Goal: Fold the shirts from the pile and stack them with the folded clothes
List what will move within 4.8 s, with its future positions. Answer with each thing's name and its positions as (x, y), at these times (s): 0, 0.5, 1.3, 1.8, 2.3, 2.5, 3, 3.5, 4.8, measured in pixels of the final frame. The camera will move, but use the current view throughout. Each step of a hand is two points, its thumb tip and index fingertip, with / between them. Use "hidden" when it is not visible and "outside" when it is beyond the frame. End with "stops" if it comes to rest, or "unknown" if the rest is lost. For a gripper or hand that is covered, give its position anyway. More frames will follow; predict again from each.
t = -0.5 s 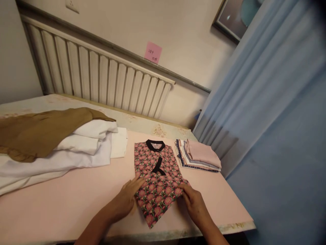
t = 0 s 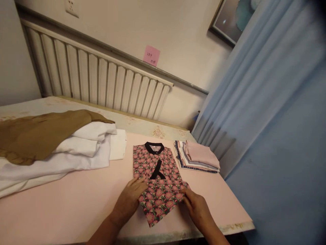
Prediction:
pink floral shirt with black collar: (157, 181) (158, 188) (159, 178) (155, 172) (154, 169) (155, 169) (154, 169) (153, 172) (157, 183)
left hand: (141, 191)/(149, 187) (139, 194)/(146, 194) (140, 182)/(142, 183) unknown
right hand: (184, 197)/(179, 193) (187, 229)/(179, 225) (193, 168)/(192, 168) (172, 160)/(173, 162) (173, 157)/(173, 159) (172, 159)/(173, 162) (178, 171)/(177, 171) (180, 174)/(179, 171) (186, 187)/(182, 183)

